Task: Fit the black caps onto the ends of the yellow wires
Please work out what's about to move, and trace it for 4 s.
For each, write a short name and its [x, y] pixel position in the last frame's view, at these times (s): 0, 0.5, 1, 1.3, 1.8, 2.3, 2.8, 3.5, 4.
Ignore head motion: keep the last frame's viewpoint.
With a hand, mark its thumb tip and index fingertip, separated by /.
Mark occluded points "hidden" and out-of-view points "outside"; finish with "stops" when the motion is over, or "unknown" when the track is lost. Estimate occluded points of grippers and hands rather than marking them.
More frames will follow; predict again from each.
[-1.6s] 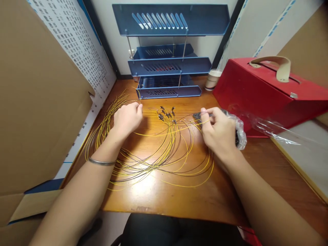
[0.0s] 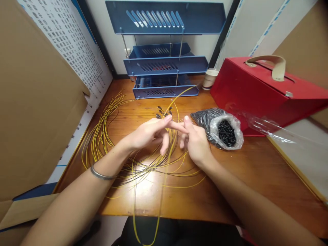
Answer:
yellow wire: [146, 244] [153, 197] [151, 206] [152, 207] [152, 207] [152, 207] [152, 207] [152, 207] hidden
left hand: [174, 116]/[179, 141] [125, 114]/[120, 121] [140, 118]/[130, 113] [159, 124]/[158, 117] [162, 124]/[161, 119] [165, 127]/[170, 121] [168, 130]/[173, 121] [167, 133]/[170, 124] [162, 130]/[163, 124]

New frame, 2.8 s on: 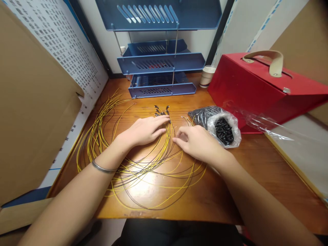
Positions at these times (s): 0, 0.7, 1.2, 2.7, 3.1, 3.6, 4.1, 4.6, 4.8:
bundle of yellow wires: [140, 171] [140, 171] [143, 168] [147, 162] stops
left hand: [165, 129]/[170, 120] [164, 133]/[167, 123] [159, 130]/[160, 123] [158, 126]/[161, 117] [159, 124]/[160, 118] [158, 122]/[158, 119] [169, 128]/[172, 119] [167, 126]/[170, 122] [168, 128]/[171, 125]
right hand: [176, 139]/[177, 140] [191, 180]/[175, 162] [190, 154]/[181, 157] [149, 165]/[156, 161] [177, 128]/[179, 127] [177, 129]/[173, 129] [176, 128]/[175, 129] [176, 129]/[172, 126] [175, 130]/[172, 126]

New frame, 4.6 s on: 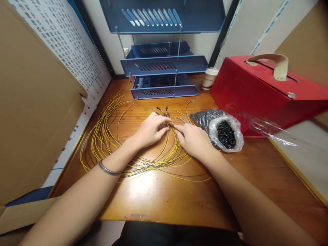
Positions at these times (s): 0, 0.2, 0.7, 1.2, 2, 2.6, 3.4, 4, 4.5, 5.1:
yellow wire: hidden hidden [174, 121] [174, 122] [175, 123] [174, 125] [172, 125] [172, 125] [166, 117] [169, 120]
black cap: hidden hidden [170, 116] [170, 117] [172, 121] [172, 121] [170, 121] [172, 123] [174, 125] [174, 127]
left hand: [168, 128]/[172, 124] [170, 130]/[173, 127] [164, 118]/[169, 117] [165, 118]/[166, 113] [171, 123]/[170, 119] [170, 121]/[170, 118] [170, 122]/[171, 118] [173, 126]/[178, 124] [163, 110]/[166, 109] [167, 113]/[168, 116]
right hand: [177, 131]/[174, 128] [177, 132]/[174, 128] [175, 128]/[175, 131] [174, 127]/[173, 128] [176, 124]/[175, 128] [175, 125]/[174, 128] [174, 127]/[172, 129] [173, 126]/[172, 126] [173, 128]/[169, 124] [170, 130]/[169, 127]

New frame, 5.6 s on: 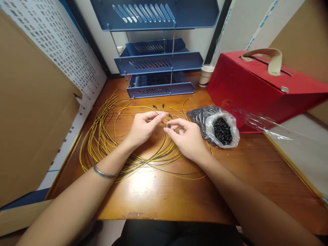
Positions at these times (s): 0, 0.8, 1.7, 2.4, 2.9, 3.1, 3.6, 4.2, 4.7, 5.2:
bundle of yellow wires: [146, 161] [146, 161] [146, 161] [146, 161] [146, 161] [146, 161] [146, 161] [146, 161] [132, 162] [143, 154]
yellow wire: [165, 121] [161, 124] [158, 126] [159, 127] [153, 130] [155, 131] [161, 129] [150, 139] [158, 141] [153, 137]
black cap: [169, 126] [166, 130] [166, 133] [162, 133] [152, 139] [154, 136] [154, 132] [154, 128] [164, 130] [161, 125]
left hand: [168, 114]/[165, 122] [165, 110]/[164, 121] [157, 104]/[160, 117] [160, 108]/[166, 120] [161, 108]/[166, 122] [161, 107]/[165, 122] [168, 117]/[158, 130] [163, 109]/[155, 123] [173, 115]/[158, 124] [174, 106]/[165, 119]
right hand: [166, 129]/[165, 126] [164, 134]/[163, 131] [162, 136]/[163, 136] [158, 139]/[159, 136] [146, 157]/[143, 152] [153, 138]/[151, 140] [158, 134]/[156, 138] [147, 155]/[146, 153] [128, 176]/[137, 165] [134, 167]/[135, 172]

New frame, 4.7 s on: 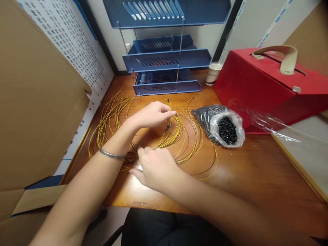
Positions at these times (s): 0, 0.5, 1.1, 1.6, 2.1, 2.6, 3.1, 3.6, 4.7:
bundle of yellow wires: [137, 156] [148, 148] [140, 153] stops
yellow wire: [162, 137] [157, 134] [156, 132] [165, 119] [173, 120] [176, 121] [168, 112] [160, 110] [152, 130]
black cap: [168, 126] [165, 122] [162, 122] [167, 122] [175, 116] [176, 117] [175, 122] [174, 123] hidden
left hand: [178, 113]/[163, 121] [179, 104]/[169, 116] [169, 99]/[163, 114] [173, 101]/[163, 117] [178, 108]/[168, 122] [178, 111]/[170, 123] [160, 95]/[154, 112] [138, 107]/[140, 103] [135, 104]/[128, 104]
right hand: [133, 168]/[142, 159] [139, 161]/[139, 165] [165, 130]/[169, 132] [162, 125]/[166, 123] [171, 118]/[173, 117] [172, 119]/[173, 118] [173, 125]/[176, 122] [172, 126]/[175, 124] [164, 133]/[168, 136]

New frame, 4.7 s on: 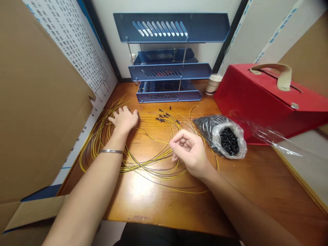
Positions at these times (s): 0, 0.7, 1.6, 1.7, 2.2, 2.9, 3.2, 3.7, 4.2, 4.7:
yellow wire: [156, 139] [182, 134] [181, 135] [181, 136] [180, 138] [185, 139] [183, 134] [174, 128] [173, 129] [184, 137]
black cap: hidden [184, 129] [180, 129] hidden hidden hidden hidden [175, 135] [175, 137] [181, 129]
left hand: [137, 111]/[130, 110] [179, 122]/[178, 117] [175, 125]/[180, 116] [177, 127]/[182, 121] [178, 130]/[179, 131] [177, 130]/[180, 128] [178, 128]/[179, 129] [172, 116]/[173, 117] [171, 116]/[170, 117] [175, 126]/[180, 122]
right hand: [168, 144]/[172, 147] [184, 126]/[184, 127] [181, 128]/[182, 130] [181, 128]/[182, 130] [179, 130]/[180, 131] [181, 126]/[182, 127] [182, 126]/[183, 127] [175, 129]/[177, 132] [175, 131]/[176, 133] [182, 127]/[182, 129]

